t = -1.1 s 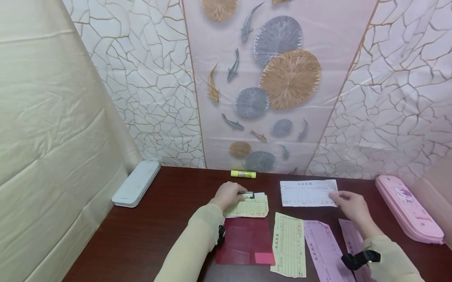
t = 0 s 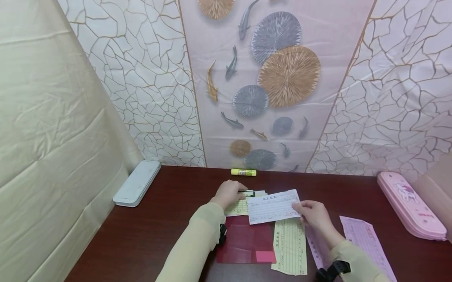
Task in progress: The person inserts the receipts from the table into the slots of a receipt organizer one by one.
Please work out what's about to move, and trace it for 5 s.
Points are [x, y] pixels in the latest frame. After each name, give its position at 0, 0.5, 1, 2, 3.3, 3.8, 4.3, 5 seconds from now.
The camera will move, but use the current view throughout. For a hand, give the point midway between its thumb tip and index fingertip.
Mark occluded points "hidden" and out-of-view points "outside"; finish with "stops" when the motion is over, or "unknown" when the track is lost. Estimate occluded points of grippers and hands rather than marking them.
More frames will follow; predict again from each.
white receipt: [273, 207] [262, 209] [252, 211] [246, 210] [247, 208] stops
right hand: [298, 206] [285, 208] [274, 211] [264, 208] [261, 207] stops

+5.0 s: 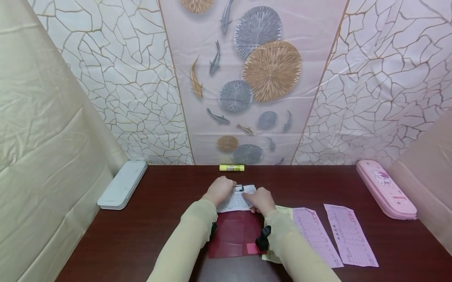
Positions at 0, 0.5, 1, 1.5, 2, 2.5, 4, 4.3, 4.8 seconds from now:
yellow receipt: [284, 213] [284, 213] [284, 213] [284, 213] [284, 213] [277, 235] [282, 241] [282, 243] [287, 236]
right hand: [250, 199] [254, 203] [262, 201] [276, 204] [283, 204] [281, 208] [284, 210] [285, 210] [298, 205]

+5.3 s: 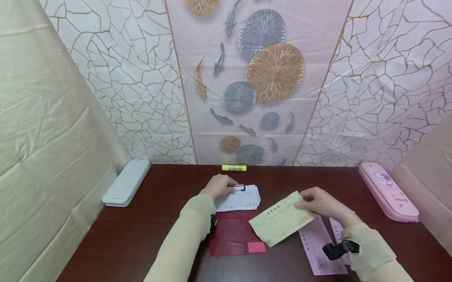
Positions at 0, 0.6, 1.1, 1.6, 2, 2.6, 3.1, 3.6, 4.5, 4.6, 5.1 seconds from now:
yellow receipt: [282, 219] [265, 210] [255, 209] [245, 207] [241, 205] [238, 205] [238, 205] [237, 207] [236, 206] stops
right hand: [299, 204] [284, 203] [273, 204] [265, 203] [261, 201] [258, 201] [258, 201] [256, 200] [253, 195] stops

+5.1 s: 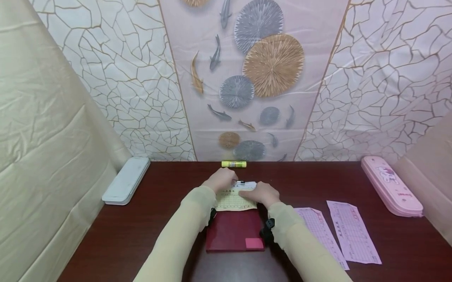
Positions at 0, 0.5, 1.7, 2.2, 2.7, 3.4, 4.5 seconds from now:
right hand: [251, 191] [250, 193] [254, 197] [255, 198] [255, 197] [234, 202] [233, 202]

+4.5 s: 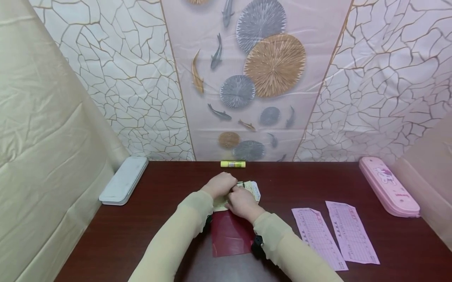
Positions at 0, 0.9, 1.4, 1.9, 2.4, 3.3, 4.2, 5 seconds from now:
pink receipt: [319, 238] [319, 238] [319, 238] [319, 238] [319, 238] [319, 238] [323, 246] [314, 245]
right hand: [232, 202] [230, 202] [226, 202] [229, 202] [227, 202] [269, 195] [303, 214] [305, 214]

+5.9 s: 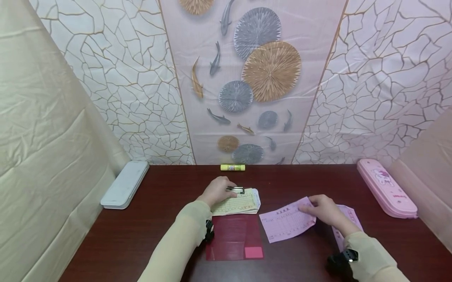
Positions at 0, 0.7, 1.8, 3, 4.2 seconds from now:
pink receipt: [287, 221] [280, 216] [244, 209] [239, 208] [238, 203]
right hand: [303, 208] [291, 203] [262, 197] [257, 201] [249, 201]

